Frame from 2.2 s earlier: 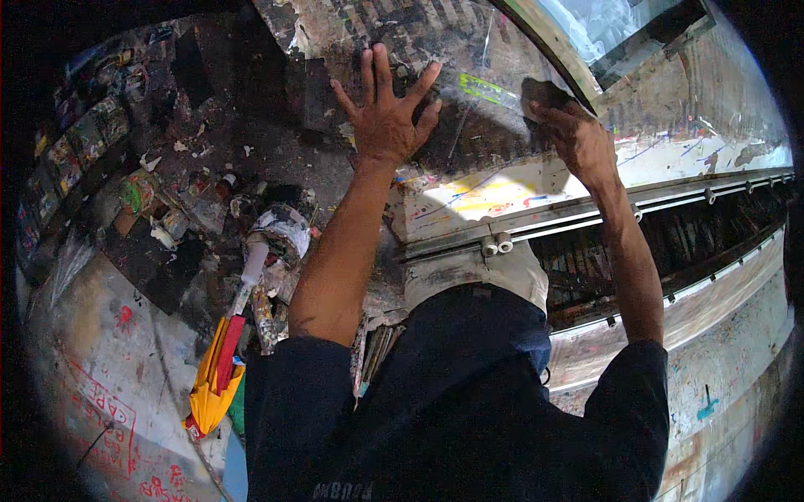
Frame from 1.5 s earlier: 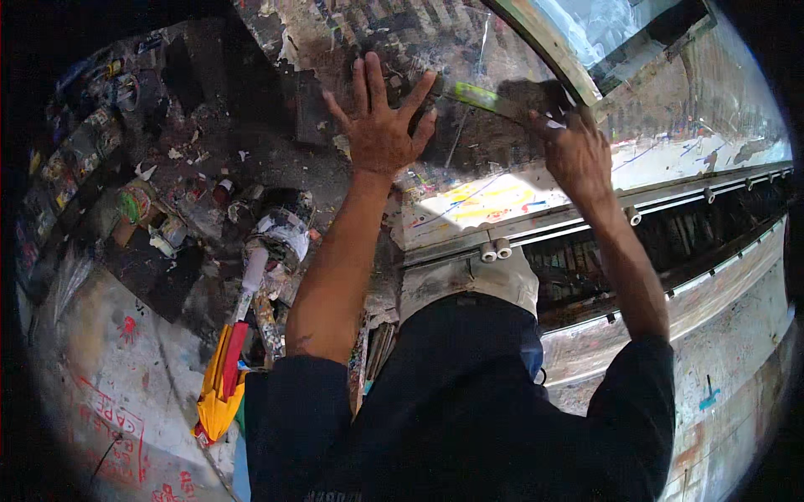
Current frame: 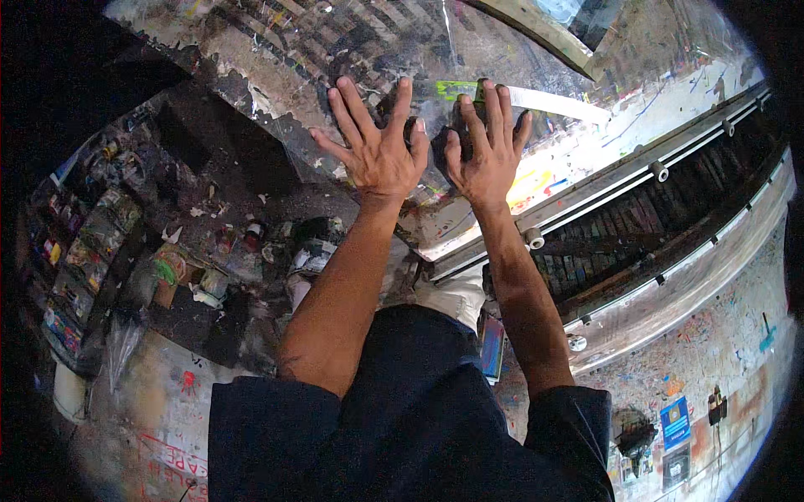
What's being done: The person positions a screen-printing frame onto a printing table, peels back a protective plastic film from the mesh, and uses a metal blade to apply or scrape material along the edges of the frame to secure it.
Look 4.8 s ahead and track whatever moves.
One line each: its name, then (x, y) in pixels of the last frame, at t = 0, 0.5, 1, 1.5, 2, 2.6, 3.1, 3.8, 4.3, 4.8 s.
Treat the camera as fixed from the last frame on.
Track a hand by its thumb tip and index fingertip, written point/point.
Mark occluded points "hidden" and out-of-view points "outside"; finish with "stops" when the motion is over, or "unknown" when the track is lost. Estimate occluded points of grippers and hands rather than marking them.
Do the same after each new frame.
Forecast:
metal ruler with green paint: (518, 97) (518, 97) (519, 97) (517, 97) (511, 101) (499, 99) (510, 108) (484, 215) (341, 267) (299, 357)

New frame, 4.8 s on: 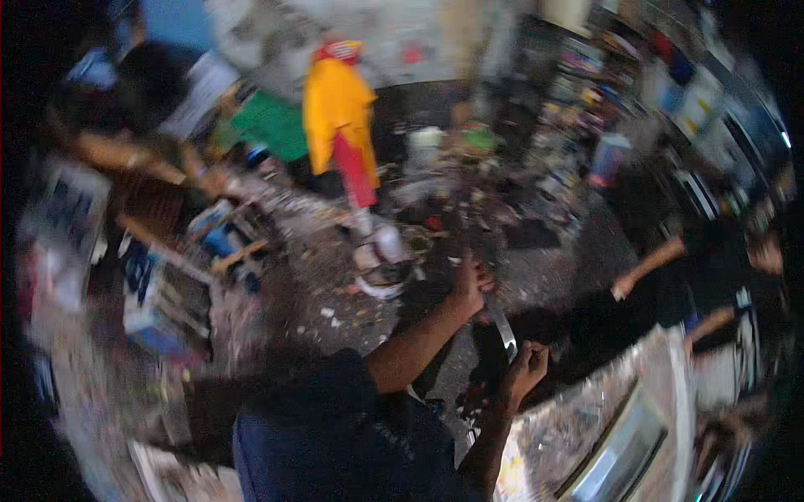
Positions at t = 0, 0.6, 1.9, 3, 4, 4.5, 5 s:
metal ruler with green paint: (501, 323) (377, 240) (410, 172) (349, 83) (368, 80) (354, 99) hidden
yellow and red cloth: (340, 119) (340, 119) (313, 100) (284, 135) (343, 121) (319, 117) (333, 115)
left hand: (469, 252)/(477, 267) (359, 197)/(372, 204) (286, 52)/(285, 53) (254, 96)/(253, 86) (326, 82)/(324, 65) (300, 70)/(301, 66) (334, 51)/(328, 40)
right hand: (528, 347)/(523, 353) (380, 260)/(384, 257) (417, 210)/(415, 223) (359, 112)/(365, 122) (374, 117)/(377, 124) (359, 122)/(366, 130) (397, 269)/(403, 261)

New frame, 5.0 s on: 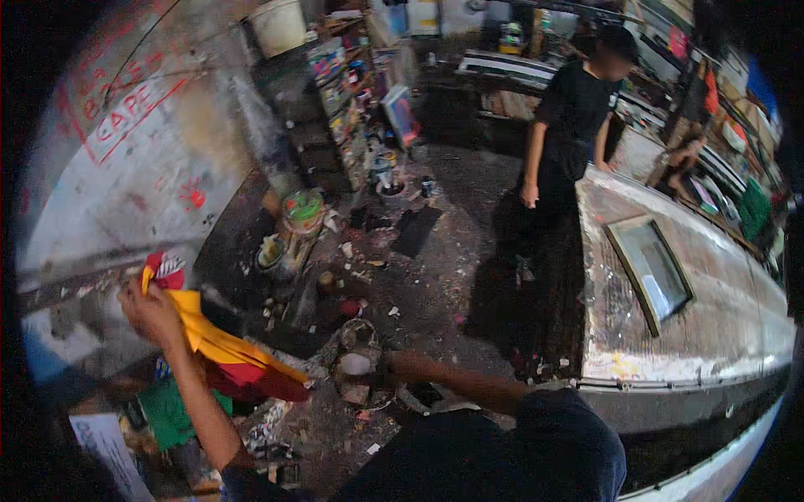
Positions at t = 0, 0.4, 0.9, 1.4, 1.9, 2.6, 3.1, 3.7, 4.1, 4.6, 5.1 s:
yellow and red cloth: (211, 339) (224, 337) (229, 363) (236, 363) hidden hidden hidden hidden hidden hidden hidden
left hand: (147, 282)/(131, 276) (172, 308)/(163, 326) (191, 342)/(166, 355) (408, 273)/(399, 276) (451, 249)/(444, 251) (461, 174)/(454, 175) (457, 125)/(453, 126) (431, 107)/(428, 107) (435, 89)/(432, 90) (421, 83)/(419, 85) (431, 69)/(429, 71)
right hand: (394, 377)/(387, 366) (524, 400)/(531, 397) (494, 341)/(494, 341) (490, 308)/(487, 311) (485, 243)/(483, 247) (484, 164)/(483, 169) (482, 135)/(482, 140) (451, 82)/(450, 86) (460, 68)/(465, 68) (461, 82)/(470, 85) (441, 63)/(442, 65)

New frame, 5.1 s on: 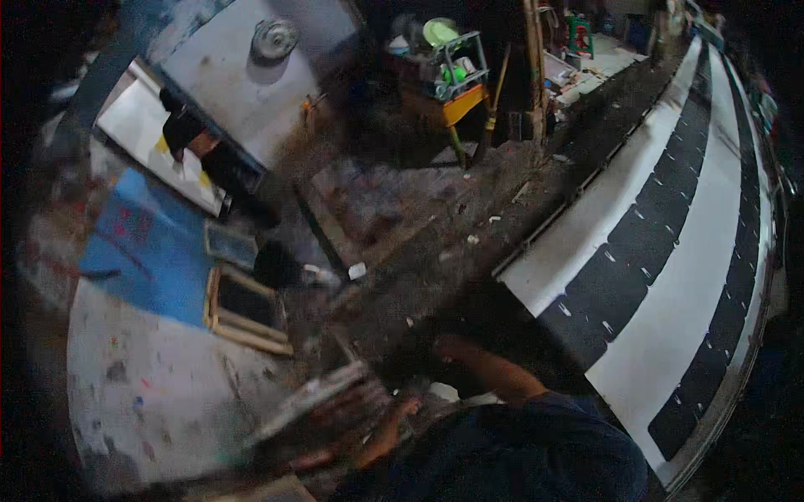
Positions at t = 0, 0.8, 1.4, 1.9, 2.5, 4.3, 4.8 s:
left hand: (423, 391)/(423, 397) (432, 248)/(426, 250) (516, 178)/(510, 180) (568, 125)/(564, 127) (567, 123)/(564, 126) (541, 83)/(536, 94) (566, 95)/(561, 108)
right hand: (432, 355)/(433, 354) (469, 237)/(468, 239) (540, 195)/(543, 200) (590, 157)/(594, 161) (604, 121)/(607, 124) outside outside

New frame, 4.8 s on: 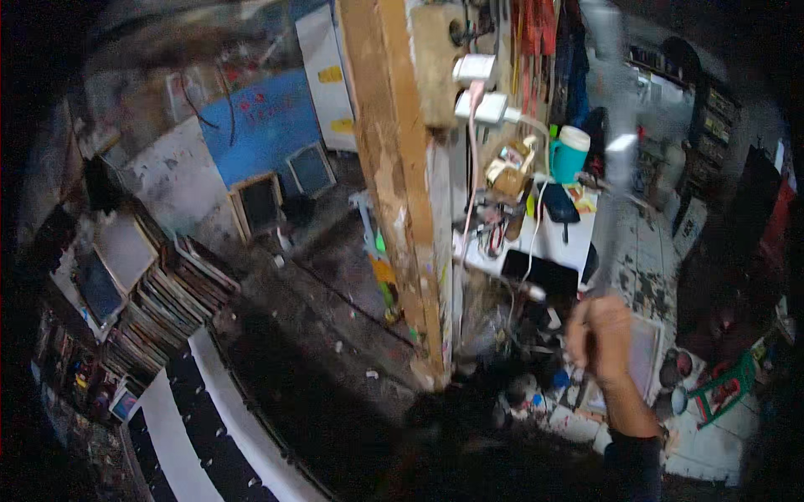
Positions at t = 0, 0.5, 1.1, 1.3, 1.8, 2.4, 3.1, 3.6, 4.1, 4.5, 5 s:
clean steel ruler: (616, 157) (248, 380) (193, 324) (198, 295) (179, 298) (165, 299) (108, 342) (90, 401) (87, 449) hidden hidden
left hand: (421, 400)/(422, 399) (238, 378)/(247, 362) (189, 322)/(194, 321) (204, 308)/(208, 311) (209, 273)/(211, 272) (150, 311)/(155, 315) (98, 393)/(95, 389) (84, 439)/(86, 442) unknown
right hand: (596, 295)/(573, 313) (296, 379)/(303, 399) (226, 303)/(229, 321) (227, 298)/(229, 300) (255, 271)/(259, 267) (170, 285)/(177, 281) (111, 342)/(115, 345) (92, 401)/(96, 403) (86, 442)/(89, 443) unknown

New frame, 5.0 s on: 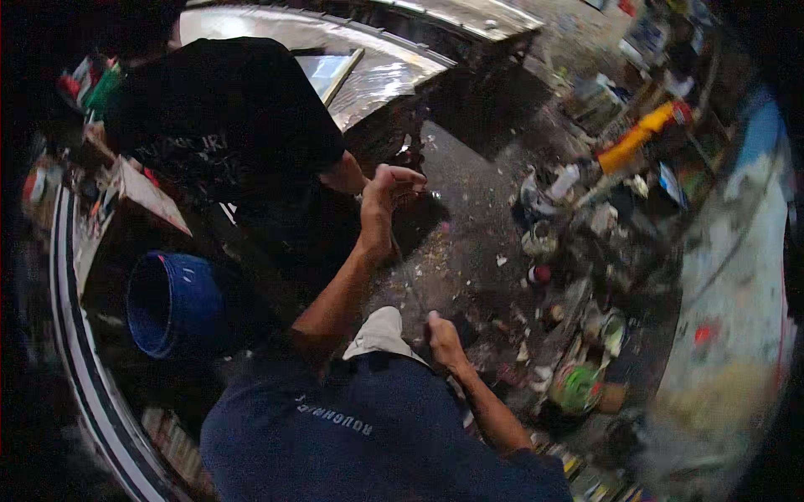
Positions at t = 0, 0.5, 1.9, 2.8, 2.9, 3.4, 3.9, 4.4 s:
clean steel ruler: (412, 279) (528, 164) (437, 55) (380, 79) stops
left hand: (378, 165)/(415, 177) (440, 99)/(453, 110) (391, 50)/(389, 55) (387, 84)/(364, 88) (386, 80)/(365, 87) (382, 73)/(364, 86) stops
right hand: (432, 316)/(430, 334) (527, 173)/(521, 187) (455, 44)/(463, 50) (380, 58)/(379, 58) (377, 59)/(374, 61) stops

